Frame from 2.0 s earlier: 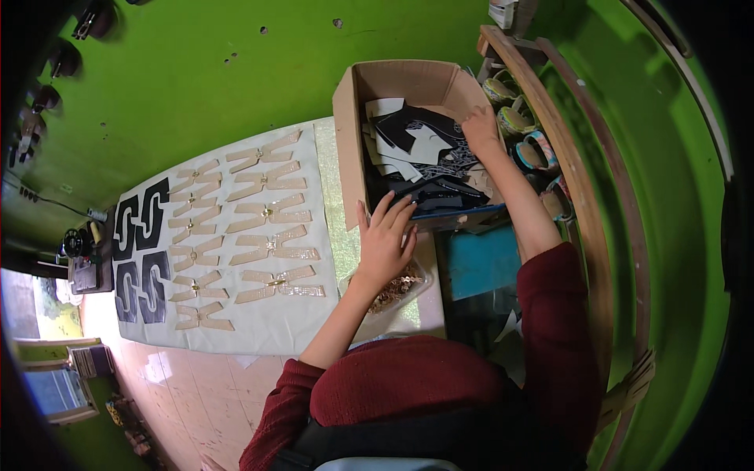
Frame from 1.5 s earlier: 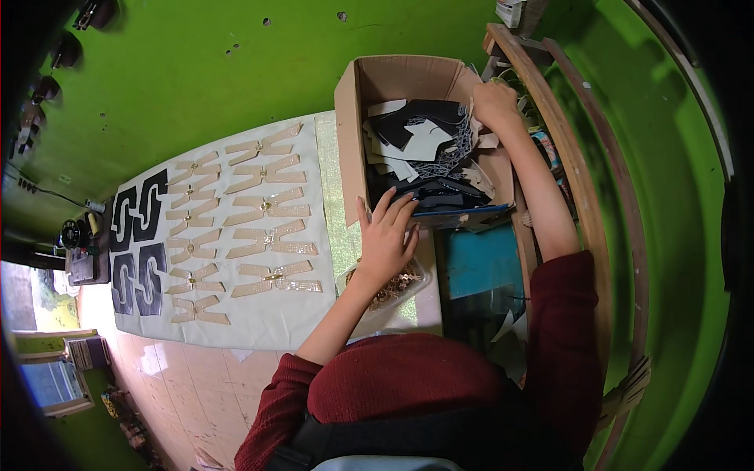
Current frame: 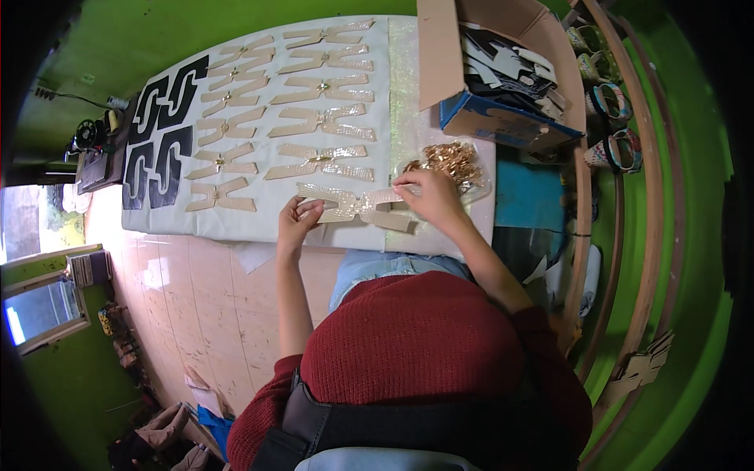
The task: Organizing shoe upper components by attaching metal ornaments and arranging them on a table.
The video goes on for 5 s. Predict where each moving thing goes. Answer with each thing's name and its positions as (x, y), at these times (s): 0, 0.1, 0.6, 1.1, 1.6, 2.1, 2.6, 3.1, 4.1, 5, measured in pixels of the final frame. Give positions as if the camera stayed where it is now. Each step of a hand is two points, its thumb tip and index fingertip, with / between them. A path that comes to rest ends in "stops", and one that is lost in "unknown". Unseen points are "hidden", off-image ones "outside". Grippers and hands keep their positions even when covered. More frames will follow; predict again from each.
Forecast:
glossy beige X-shaped shoe upper: (352, 206) (343, 215) (332, 217) (341, 219) (335, 217) (335, 217) (335, 217) (336, 216) (340, 223) (343, 224)
small gold metal ornament: hidden hidden hidden hidden hidden hidden (391, 190) (351, 203) (341, 228) (347, 230)
left hand: (321, 207)/(314, 196) (316, 217)/(306, 205) (308, 224)/(280, 203) (346, 232)/(346, 215) (413, 180)/(417, 169) (412, 177)/(411, 171) (386, 192)/(389, 187) (342, 218)/(341, 201) (334, 225)/(342, 213) (338, 229)/(344, 217)
right hand: (397, 190)/(397, 185) (385, 205)/(386, 202) (382, 216)/(374, 207) (437, 181)/(438, 164) (442, 176)/(444, 163) (440, 177)/(442, 161) (395, 200)/(389, 182) (355, 207)/(354, 199) (347, 231)/(351, 227) (355, 234)/(356, 230)

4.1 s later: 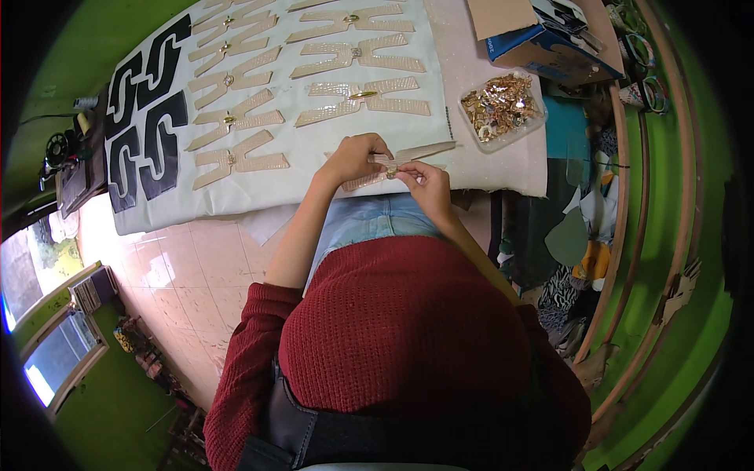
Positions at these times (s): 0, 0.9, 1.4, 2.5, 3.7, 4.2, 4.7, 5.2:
glossy beige X-shaped shoe upper: (386, 167) (389, 167) (390, 165) (391, 165) (391, 143) (383, 124) (366, 126) (370, 131)
small gold metal ornament: (391, 172) (398, 173) (394, 172) (391, 168) (389, 142) hidden hidden hidden
left hand: (381, 169)/(388, 155) (386, 173)/(391, 160) (384, 171)/(390, 159) (391, 181)/(390, 160) (388, 149)/(382, 140) (367, 126)/(365, 125) (347, 124)/(341, 132) (358, 123)/(348, 130)
right hand: (398, 174)/(401, 169) (408, 176)/(407, 172) (402, 173)/(404, 167) (402, 161)/(406, 139) (400, 149)/(403, 135) (393, 139)/(395, 115) (381, 152)/(378, 111) (388, 128)/(381, 125)

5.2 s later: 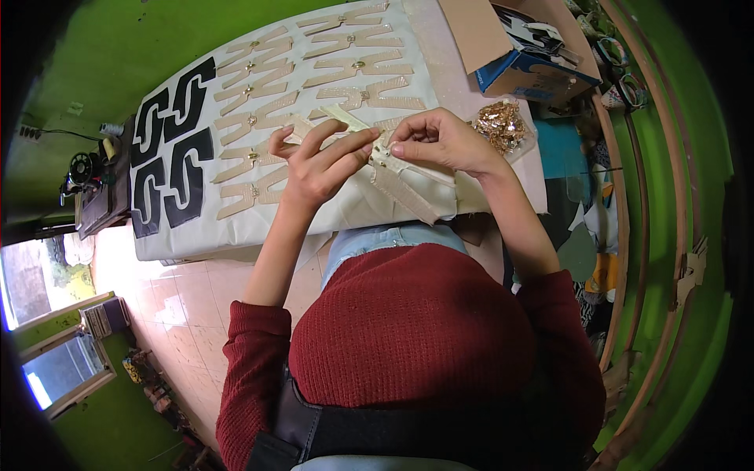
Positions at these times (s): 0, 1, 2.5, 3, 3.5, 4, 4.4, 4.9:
left hand: (369, 149)/(361, 155) (377, 164)/(392, 115) (374, 166)/(377, 160) (370, 169)/(376, 164) (370, 167)/(372, 161) (369, 168)/(368, 171) (366, 166)/(360, 173) (373, 159)/(369, 165)
right hand: (394, 151)/(388, 151) (407, 144)/(404, 136) (392, 164)/(390, 154) (387, 159)/(386, 154) (384, 166)/(387, 148) (386, 166)/(385, 156) (385, 171)/(384, 155) (386, 164)/(389, 146)

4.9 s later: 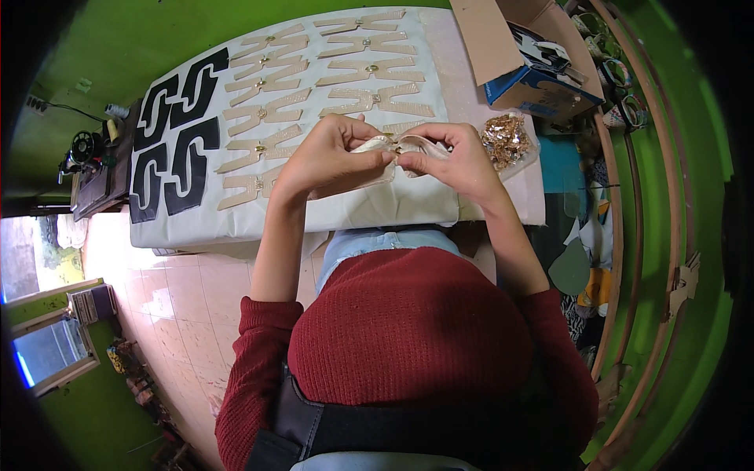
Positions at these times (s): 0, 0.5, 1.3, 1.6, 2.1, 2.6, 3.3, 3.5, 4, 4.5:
glossy beige X-shaped shoe upper: (396, 151) (397, 150) (390, 155) (379, 151) stops
left hand: (388, 156)/(383, 163) (388, 156)/(384, 154) (385, 169)/(386, 161) (378, 164)/(379, 158) (384, 170)/(384, 160) (382, 164)/(381, 151) (379, 171)/(381, 162) stops
right hand: (400, 162)/(402, 146) (400, 163)/(401, 139) (399, 162)/(396, 149) (392, 160)/(392, 142) (395, 161)/(395, 143) (388, 162)/(391, 137) (393, 167)/(391, 149) stops

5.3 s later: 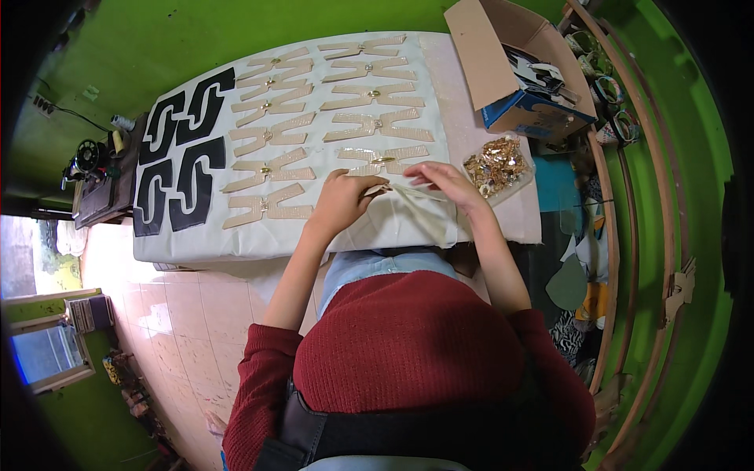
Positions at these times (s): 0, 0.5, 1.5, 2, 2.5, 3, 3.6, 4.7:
glossy beige X-shaped shoe upper: (395, 191) (386, 210) (384, 200) (386, 202) stops
left hand: (375, 197)/(381, 183) (377, 217)/(371, 213) (336, 200)/(322, 193) (376, 218)/(374, 193) (372, 221)/(368, 199) (373, 224)/(369, 205) (373, 222)/(367, 207) (450, 136)/(451, 123)
right hand: (419, 170)/(408, 173) (405, 205)/(401, 196) (421, 190)/(430, 177) (404, 223)/(406, 195) (401, 226)/(400, 200) (404, 228)/(401, 204) (403, 224)/(408, 194) (565, 91)/(561, 83)

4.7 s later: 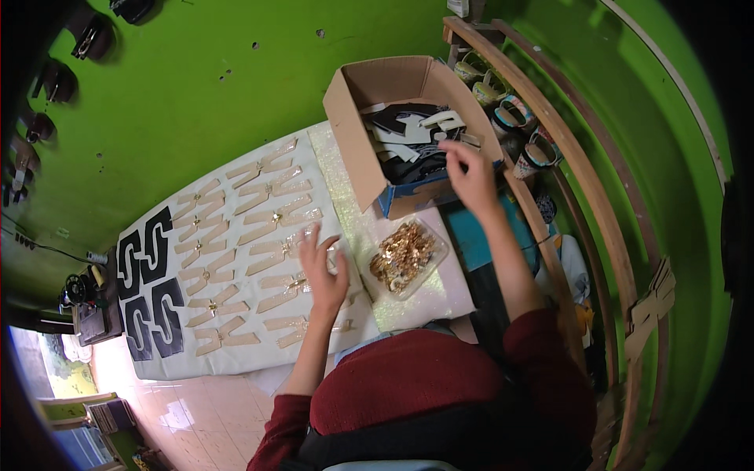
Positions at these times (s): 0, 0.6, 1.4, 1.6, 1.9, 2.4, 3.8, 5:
beige X-shaped shoe upper with cream backing: hidden (459, 130) (429, 116) (418, 124) (405, 144) (405, 144) hidden hidden
left hand: (340, 252)/(337, 240) (414, 199)/(404, 178) (409, 208)/(402, 176) (409, 209)/(402, 175) (411, 213)/(403, 172) (299, 309)/(284, 294) (174, 365)/(167, 361) (140, 366)/(144, 369)
right hand: (450, 153)/(444, 144) (453, 122)/(456, 116) (455, 111)/(448, 103) (446, 132)/(427, 119) (444, 147)/(432, 141) (373, 273)/(359, 272) (376, 316)/(389, 309) (437, 296)/(442, 294)

